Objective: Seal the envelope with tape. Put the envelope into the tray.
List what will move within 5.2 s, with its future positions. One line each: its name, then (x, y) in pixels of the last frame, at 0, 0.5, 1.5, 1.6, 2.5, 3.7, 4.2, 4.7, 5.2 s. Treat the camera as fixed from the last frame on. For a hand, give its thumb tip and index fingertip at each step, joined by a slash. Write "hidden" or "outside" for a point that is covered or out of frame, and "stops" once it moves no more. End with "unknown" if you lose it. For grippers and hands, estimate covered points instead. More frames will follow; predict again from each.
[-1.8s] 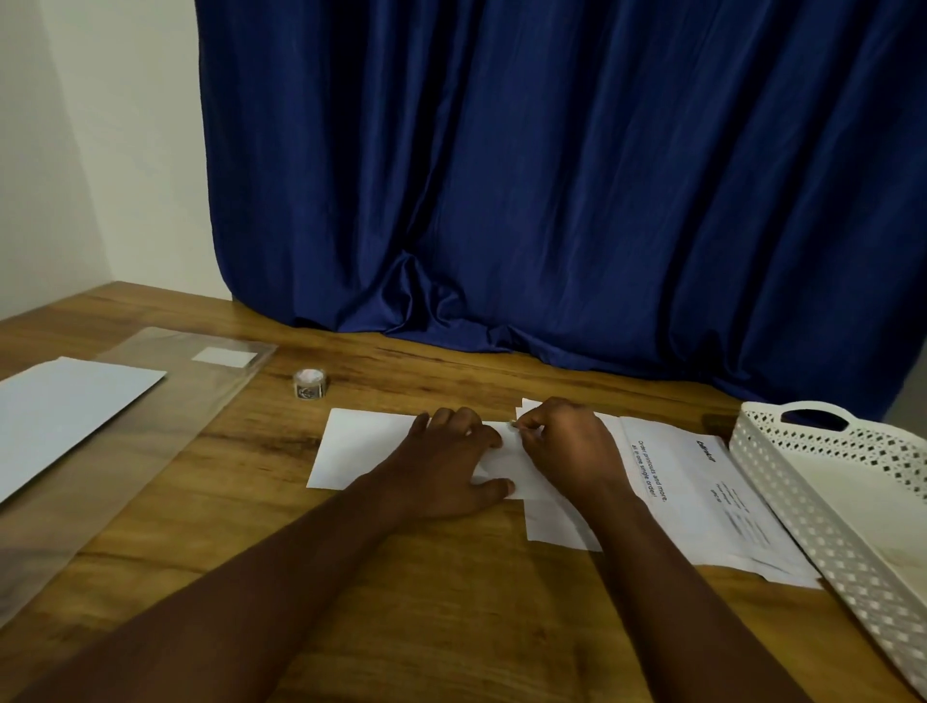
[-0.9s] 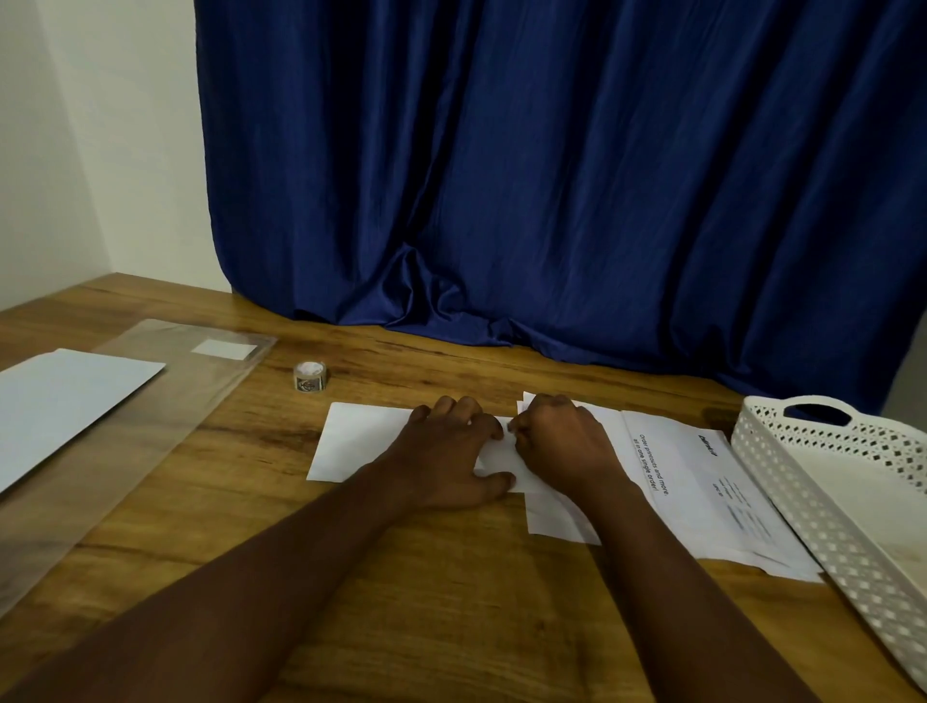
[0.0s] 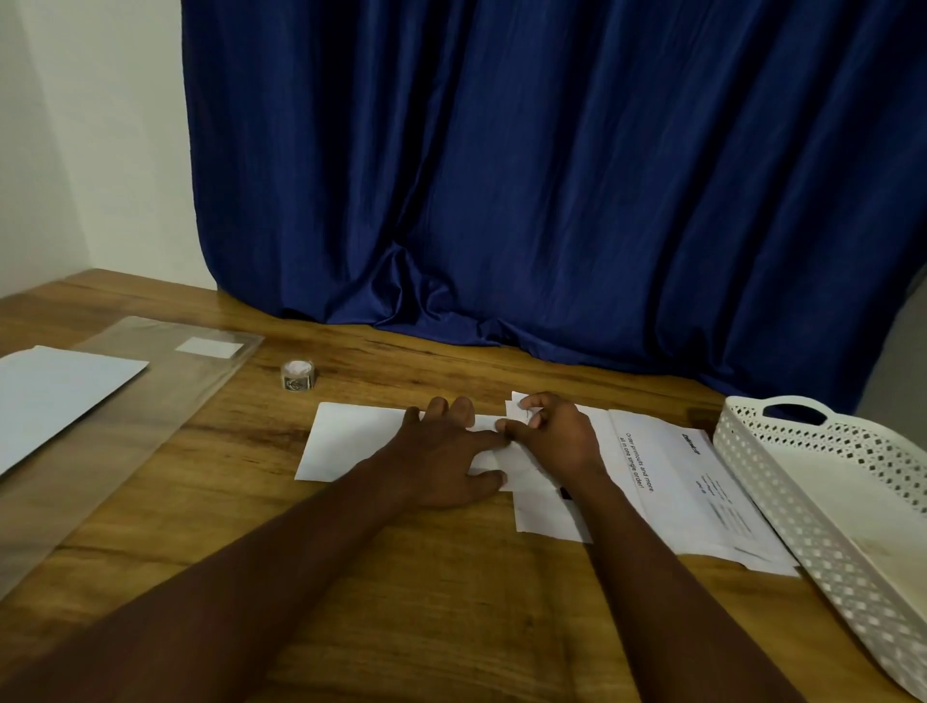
white envelope: (423, 446) (423, 446) (423, 446) (423, 446) (444, 465) (837, 378) (905, 533) (888, 547) (888, 547)
printed paper sheet with black stripe: (643, 480) (643, 480) (643, 480) (643, 480) (643, 480) (643, 480) (643, 480) (643, 480) (601, 454)
small piece of patterned tape: hidden (504, 432) (504, 432) (504, 432) (513, 431) outside outside outside outside
left hand: (503, 473)/(506, 431) (506, 474)/(508, 432) (505, 477)/(502, 428) (504, 477)/(499, 424) (461, 411)/(445, 404) (533, 483)/(518, 418) (544, 490)/(525, 439) (547, 497)/(554, 452) (525, 485)/(528, 448)
right hand: (495, 420)/(517, 407) (499, 408)/(524, 404) (514, 447)/(515, 413) (518, 451)/(517, 413) (519, 413)/(521, 390) (901, 393)/(911, 406) outside (901, 440)/(915, 428) (556, 423)/(586, 408)

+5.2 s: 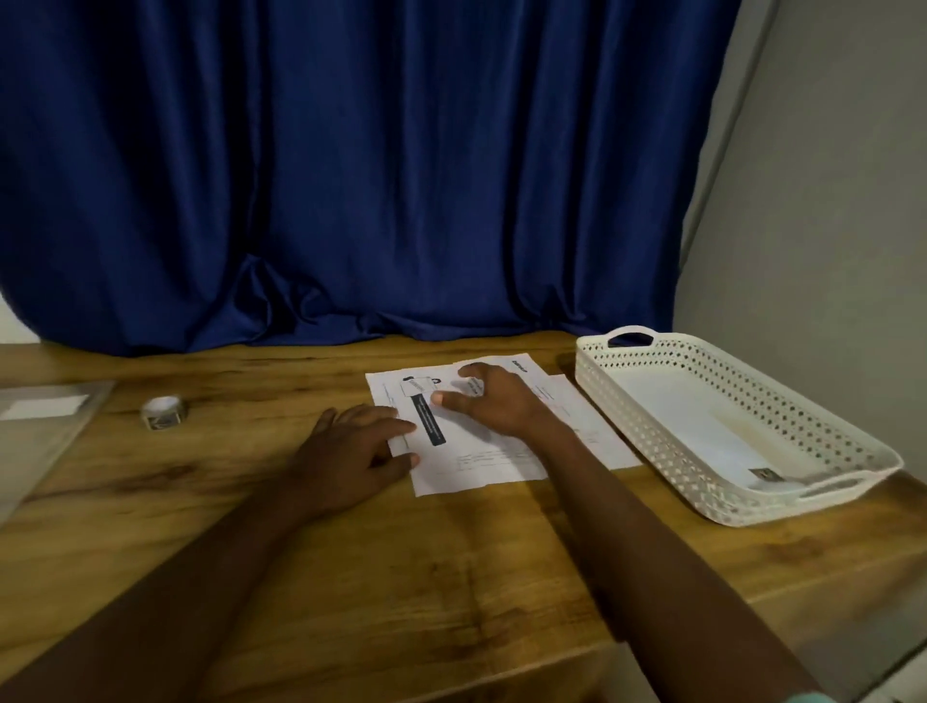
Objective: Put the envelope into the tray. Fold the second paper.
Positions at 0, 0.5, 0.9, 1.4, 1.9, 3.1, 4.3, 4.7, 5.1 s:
printed paper sheet with black stripe: (471, 410) (409, 421) (392, 429) (389, 430) (388, 430) (387, 430) (379, 435) stops
left hand: (415, 456)/(415, 423) (357, 431)/(356, 390) (335, 443)/(349, 403) (363, 428)/(346, 393) (357, 418)/(352, 370) (356, 430)/(329, 393) (368, 418)/(372, 417) (352, 379)/(370, 413) (367, 391)/(373, 414)
right hand: (431, 394)/(460, 374) (386, 421)/(389, 394) (338, 404)/(338, 384) (383, 403)/(403, 380) (368, 407)/(367, 371) (449, 413)/(488, 400) (406, 408)/(425, 392) (389, 382)/(413, 378) (406, 407)/(423, 392)

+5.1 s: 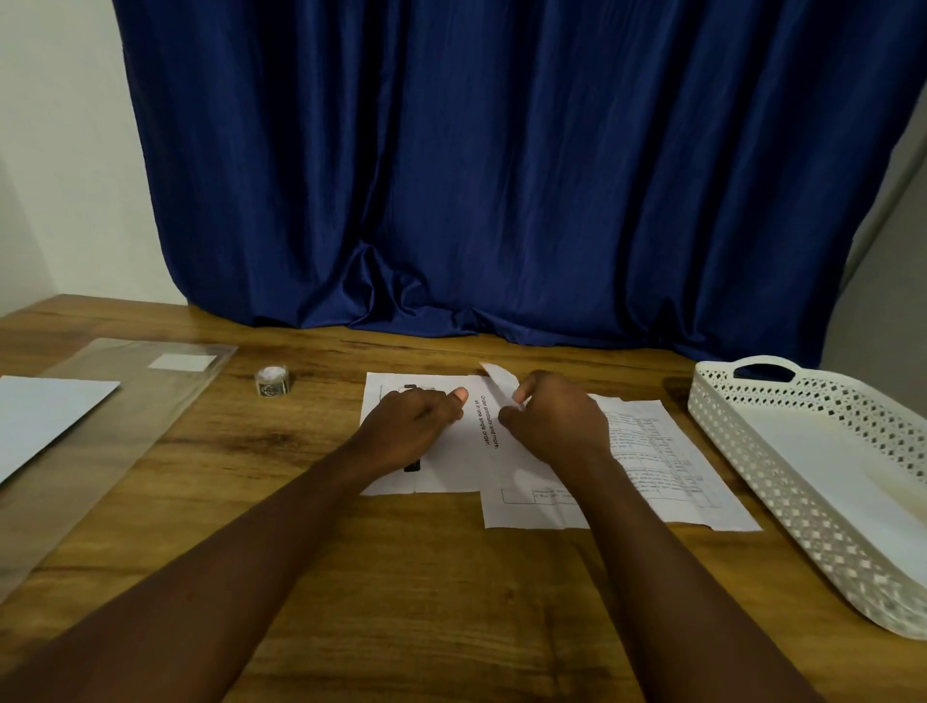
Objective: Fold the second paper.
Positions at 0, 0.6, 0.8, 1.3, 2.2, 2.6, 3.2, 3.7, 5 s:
printed paper sheet with black stripe: (471, 433) (438, 411) (422, 414) (419, 433) (440, 407) (467, 378) (446, 383) (456, 448) (460, 425)
left hand: (463, 386)/(464, 411) (417, 370)/(423, 379) (398, 372)/(389, 385) (442, 424)/(434, 388) (407, 349)/(398, 339) (436, 369)/(427, 353) (445, 369)/(449, 356) (467, 436)/(477, 428) (376, 356)/(376, 341)
right hand: (499, 409)/(518, 396) (482, 347)/(481, 367) (482, 379)/(489, 404) (449, 424)/(479, 416) (472, 406)/(462, 384) (484, 379)/(474, 360) (461, 374)/(457, 360) (506, 348)/(508, 343) (459, 408)/(460, 404)

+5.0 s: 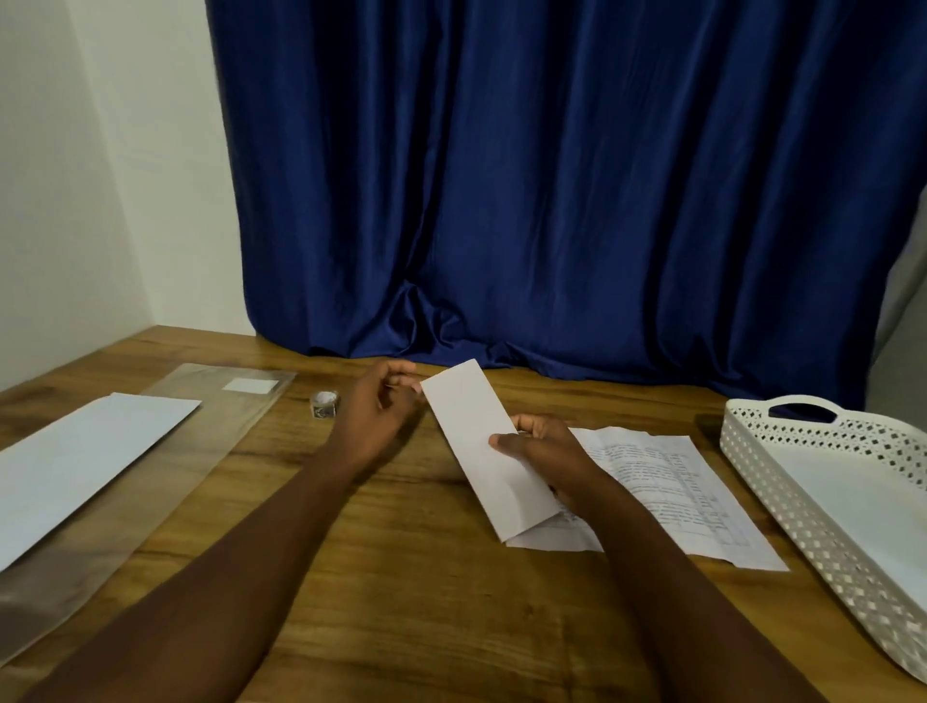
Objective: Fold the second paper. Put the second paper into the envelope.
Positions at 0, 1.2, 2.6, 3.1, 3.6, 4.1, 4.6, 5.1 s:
printed paper sheet with black stripe: (490, 449) (493, 443) (533, 446) (537, 404) (519, 375) (520, 409) (534, 416) (482, 376)
white envelope: (70, 464) (15, 482) (452, 343) (470, 343) (400, 362) (438, 332) (448, 326) (417, 372)
left hand: (416, 384)/(417, 370) (94, 424)/(54, 458) (456, 373)/(453, 363) (456, 339)/(472, 360) (414, 351)/(435, 344) (457, 359)/(452, 332) (475, 372)/(472, 343) (436, 339)/(477, 357)
right hand: (489, 433)/(490, 430) (480, 421)/(488, 414) (522, 387)/(546, 418) (512, 381)/(529, 401) (501, 375)/(508, 362) (512, 369)/(510, 361) (515, 377)/(517, 381) (495, 405)/(485, 395)

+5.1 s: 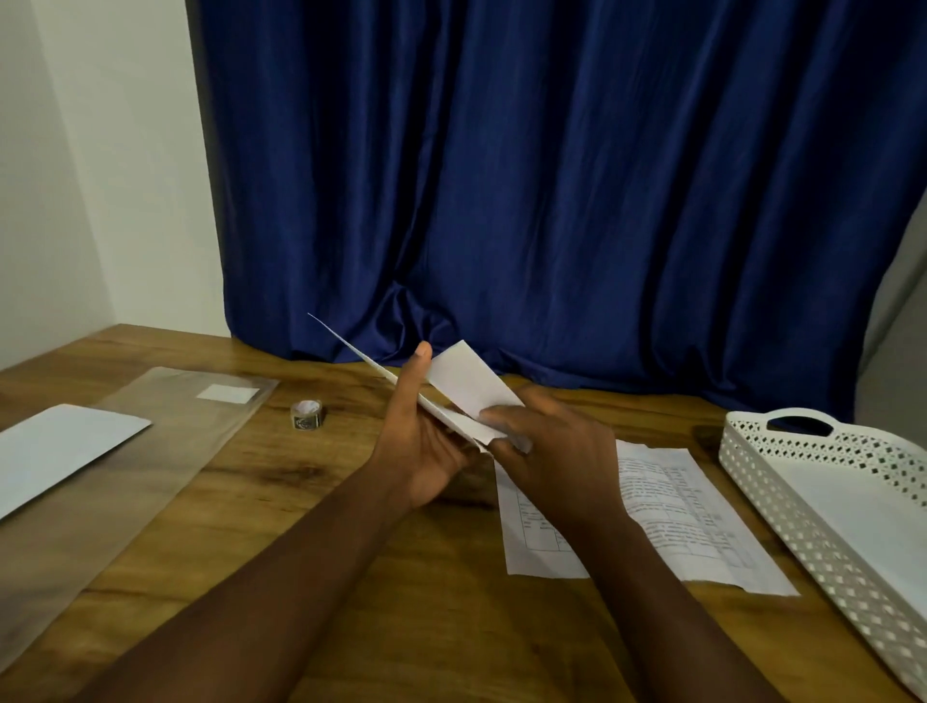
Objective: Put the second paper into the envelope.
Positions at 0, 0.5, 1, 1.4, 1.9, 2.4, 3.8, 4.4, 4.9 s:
printed paper sheet with black stripe: (482, 394) (515, 368) (496, 403) (499, 414) (473, 414) (482, 413) hidden hidden hidden
white envelope: (413, 391) (422, 393) (334, 366) (385, 374) (351, 378) (373, 380) (419, 383) (482, 442) (462, 473)
left hand: (432, 353)/(475, 372) (425, 340)/(453, 361) (352, 318)/(367, 349) (414, 339)/(398, 353) (384, 330)/(377, 369) (401, 338)/(404, 367) (452, 347)/(455, 375) (408, 394)/(389, 384) (489, 473)/(485, 418)
right hand: (497, 427)/(484, 414) (522, 398)/(516, 379) (512, 413)/(513, 392) (502, 421)/(500, 412) (491, 444)/(506, 392) (490, 417)/(496, 409) (493, 413)/(489, 401) (564, 412)/(572, 413) (482, 439)/(477, 402)

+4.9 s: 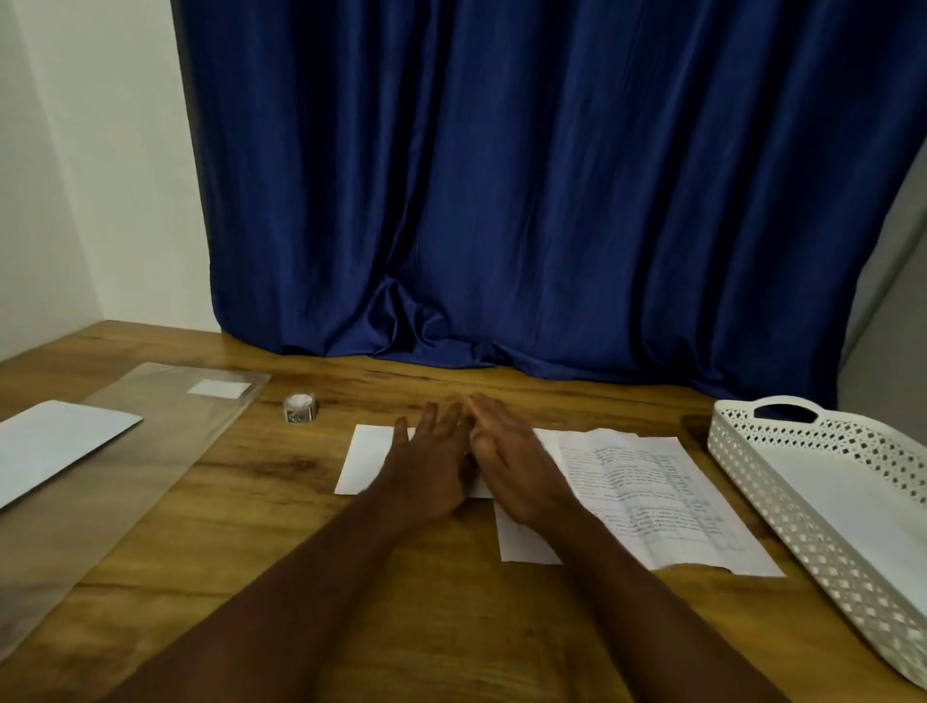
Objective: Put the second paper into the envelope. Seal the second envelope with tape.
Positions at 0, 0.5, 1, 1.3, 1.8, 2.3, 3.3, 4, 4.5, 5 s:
small patterned tape roll: (298, 409) (298, 409) (298, 409) (298, 409) (304, 407) (442, 408) (465, 414) (322, 403) stops
small piece of patterned tape: hidden hidden hidden hidden hidden hidden (490, 410) (515, 399) (527, 425) (513, 438)
left hand: (482, 463)/(478, 409) (427, 441)/(411, 410) (466, 459)/(459, 422) (455, 451)/(439, 401) (326, 433)/(305, 405) (456, 424)/(436, 385) (467, 431)/(455, 385) (333, 406)/(309, 389) (506, 470)/(500, 422) (507, 483)/(498, 438)
right hand: (476, 429)/(470, 393) (480, 453)/(499, 424) (473, 454)/(481, 419) (480, 452)/(509, 420) (498, 426)/(524, 395) (486, 421)/(490, 388) (505, 410)/(499, 406) (525, 400)/(520, 396) (536, 430)/(533, 432) (523, 439)/(520, 442)

